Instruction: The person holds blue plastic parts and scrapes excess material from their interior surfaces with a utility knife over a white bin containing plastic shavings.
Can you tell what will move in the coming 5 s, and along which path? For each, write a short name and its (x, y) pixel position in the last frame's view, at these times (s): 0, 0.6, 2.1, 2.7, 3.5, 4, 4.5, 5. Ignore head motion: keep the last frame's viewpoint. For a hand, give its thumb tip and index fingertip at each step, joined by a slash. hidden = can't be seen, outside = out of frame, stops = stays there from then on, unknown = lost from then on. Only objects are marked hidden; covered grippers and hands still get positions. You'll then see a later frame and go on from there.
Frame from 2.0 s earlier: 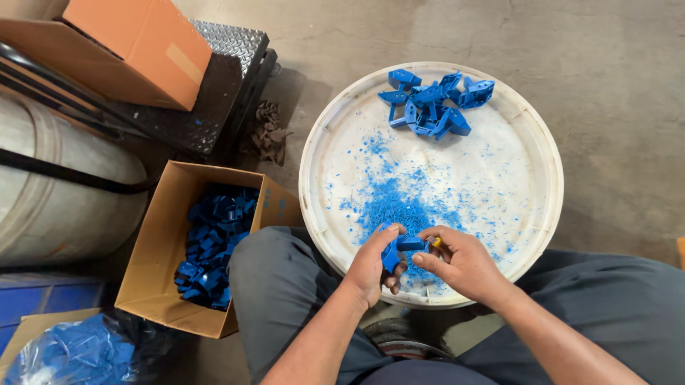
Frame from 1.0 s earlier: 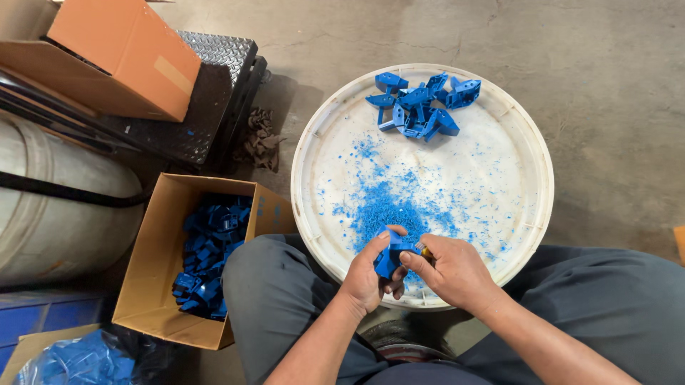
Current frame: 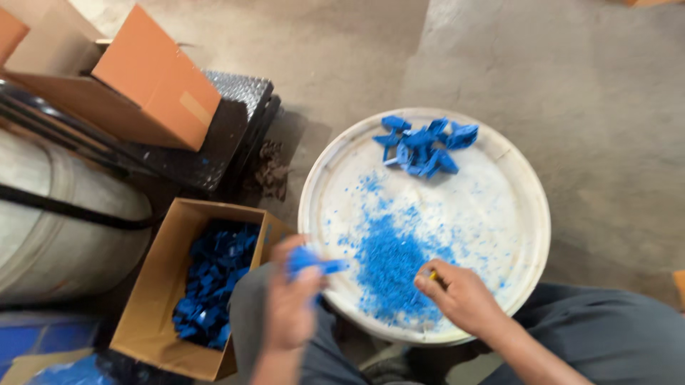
yellow utility knife: (435, 276) (448, 221) (446, 282) (438, 241) (409, 241) (416, 245) stops
blue plastic part: (387, 141) (387, 141) (430, 257) (381, 231) (389, 251) (399, 256) (401, 261) (404, 261)
left hand: (313, 271)/(306, 241) (379, 218)/(372, 206) (430, 247)/(430, 252) (374, 218)/(377, 212) (386, 232)/(392, 231) (391, 219)/(391, 216) (392, 228)/(392, 217) (392, 229)/(391, 220)
right hand: (418, 280)/(424, 281) (423, 222)/(434, 224) (433, 287)/(422, 269) (423, 248)/(428, 244) (416, 246)/(404, 243) (390, 283)/(409, 240) (392, 285)/(412, 249) (392, 284)/(416, 250)

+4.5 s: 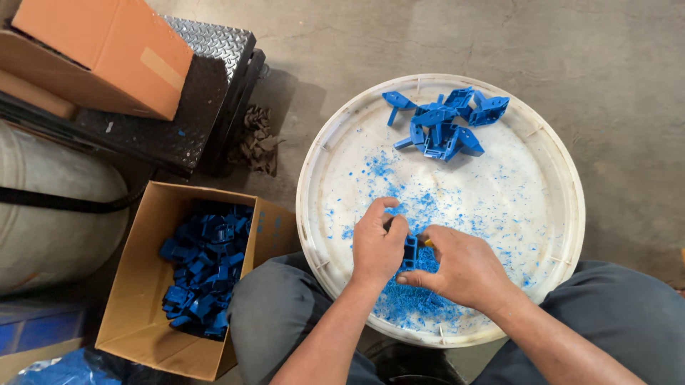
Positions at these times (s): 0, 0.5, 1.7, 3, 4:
yellow utility knife: (427, 242) (432, 239) (429, 261) (432, 232) (433, 238)
left hand: (400, 218)/(399, 205) (400, 218)/(398, 207) (401, 220)/(397, 209) (393, 210)/(406, 221) (402, 212)/(406, 225)
right hand: (402, 283)/(423, 241) (401, 282)/(427, 241) (400, 280)/(439, 271) (401, 259)/(430, 239) (405, 260)/(432, 242)

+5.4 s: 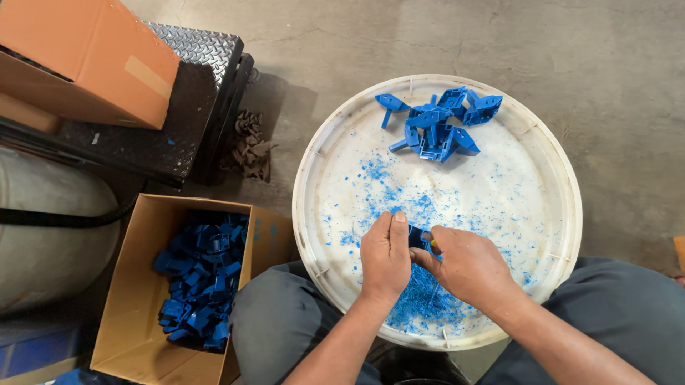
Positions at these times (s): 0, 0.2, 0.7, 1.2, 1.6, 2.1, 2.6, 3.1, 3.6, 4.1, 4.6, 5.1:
blue plastic part: (415, 237) (413, 236) (401, 228) (409, 232) (408, 231) (403, 235) (408, 247) stops
left hand: (399, 216)/(402, 237) (397, 214)/(400, 237) (393, 225)/(392, 223) (398, 234)/(398, 227) (400, 234)/(397, 227) (394, 212)/(402, 222) (402, 215)/(406, 232) stops
right hand: (413, 257)/(437, 252) (410, 257)/(435, 260) (405, 256)/(428, 251) (401, 257)/(434, 259) (404, 252)/(434, 262) (406, 260)/(431, 239) (401, 283)/(428, 242) (402, 284)/(430, 247) (402, 277)/(431, 255) (405, 279)/(432, 253) (405, 281)/(434, 251) (406, 288)/(433, 251)

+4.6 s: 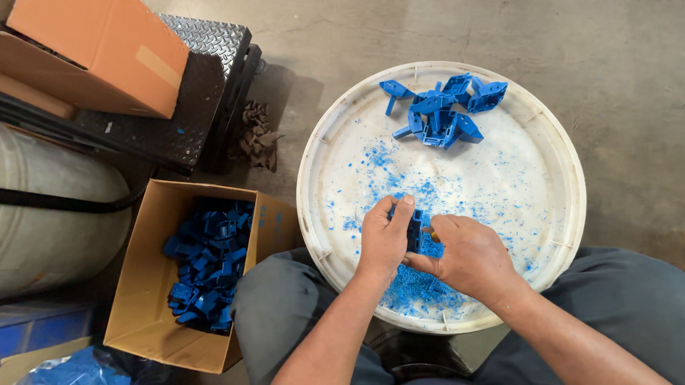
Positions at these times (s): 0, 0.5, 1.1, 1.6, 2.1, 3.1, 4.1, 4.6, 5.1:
yellow utility knife: (433, 234) (432, 233) (434, 242) (431, 250) (432, 232) (443, 214) (442, 236) (435, 227) (434, 228)
blue plastic part: (413, 231) (413, 232) (414, 231) (410, 229) (401, 218) (414, 232) (406, 218) stops
left hand: (408, 198)/(410, 217) (407, 198)/(410, 218) (407, 196)/(412, 216) (399, 197)/(405, 213) (379, 199)/(388, 203) (404, 198)/(409, 214) (390, 187)/(396, 204) (401, 192)/(396, 205) (401, 191)/(396, 206)
right hand: (407, 265)/(436, 236) (407, 272)/(435, 236) (405, 266)/(438, 246) (404, 261)/(441, 260) (404, 241)/(436, 246) (438, 211)/(442, 214) (426, 246)/(434, 234) (410, 248)/(430, 230) (410, 247)/(432, 233)

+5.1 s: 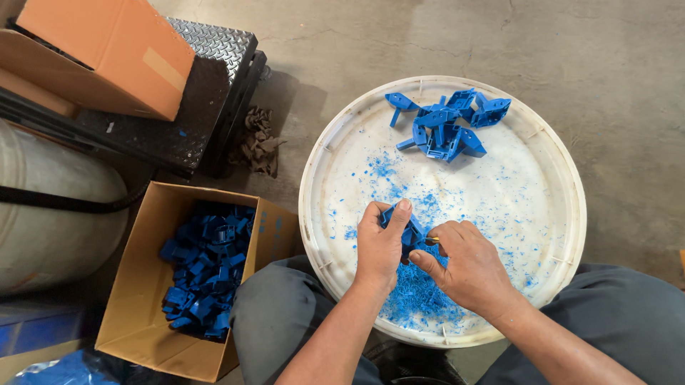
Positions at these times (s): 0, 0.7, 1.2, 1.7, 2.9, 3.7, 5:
yellow utility knife: (436, 240) (438, 237) (460, 242) (461, 244) (451, 237) (434, 248) (432, 250)
blue plastic part: (408, 233) (407, 229) (411, 235) (414, 239) (415, 240) (417, 253) (418, 254)
left hand: (404, 202)/(398, 216) (407, 201)/(399, 218) (417, 209)/(403, 226) (419, 212)/(406, 227) (410, 213)/(406, 210) (413, 220)/(415, 219) (416, 224)/(414, 221)
right hand: (411, 258)/(433, 244) (413, 260)/(431, 238) (409, 273)/(432, 250) (411, 274)/(442, 265) (432, 240)/(436, 243) (407, 283)/(428, 248) (406, 282)/(430, 257)

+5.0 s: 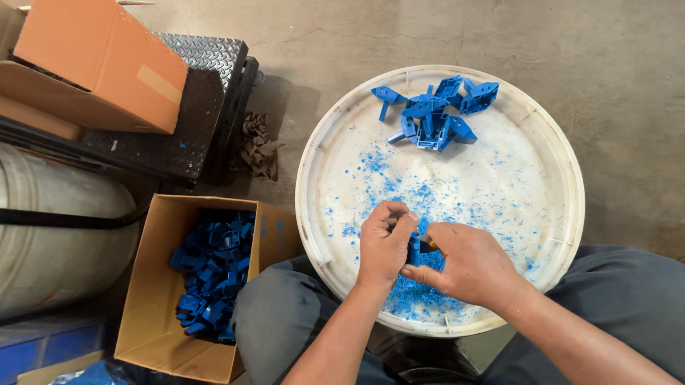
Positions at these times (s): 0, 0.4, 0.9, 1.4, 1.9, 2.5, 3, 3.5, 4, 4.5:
yellow utility knife: (430, 242) (430, 247) (432, 241) (429, 244) (429, 259) (429, 251) (430, 254) (432, 260) (440, 227) (437, 225)
blue plastic part: (417, 247) (417, 248) (416, 245) (419, 247) (414, 244) (414, 245) (415, 246) (414, 244) (412, 235) (414, 234)
left hand: (414, 217)/(412, 215) (413, 217)/(409, 215) (410, 213)/(408, 212) (414, 216)/(412, 214) (412, 213)/(410, 213) (410, 211)/(407, 210) (412, 212)/(407, 211) (409, 210)/(404, 208) (396, 201)/(410, 218) (401, 201)/(407, 220)
right hand: (406, 276)/(429, 249) (404, 273)/(431, 254) (407, 274)/(428, 245) (405, 272)/(431, 250) (403, 270)/(439, 266) (404, 271)/(437, 259) (404, 269)/(440, 262) (403, 268)/(442, 267) (420, 231)/(441, 240) (410, 260)/(437, 229)

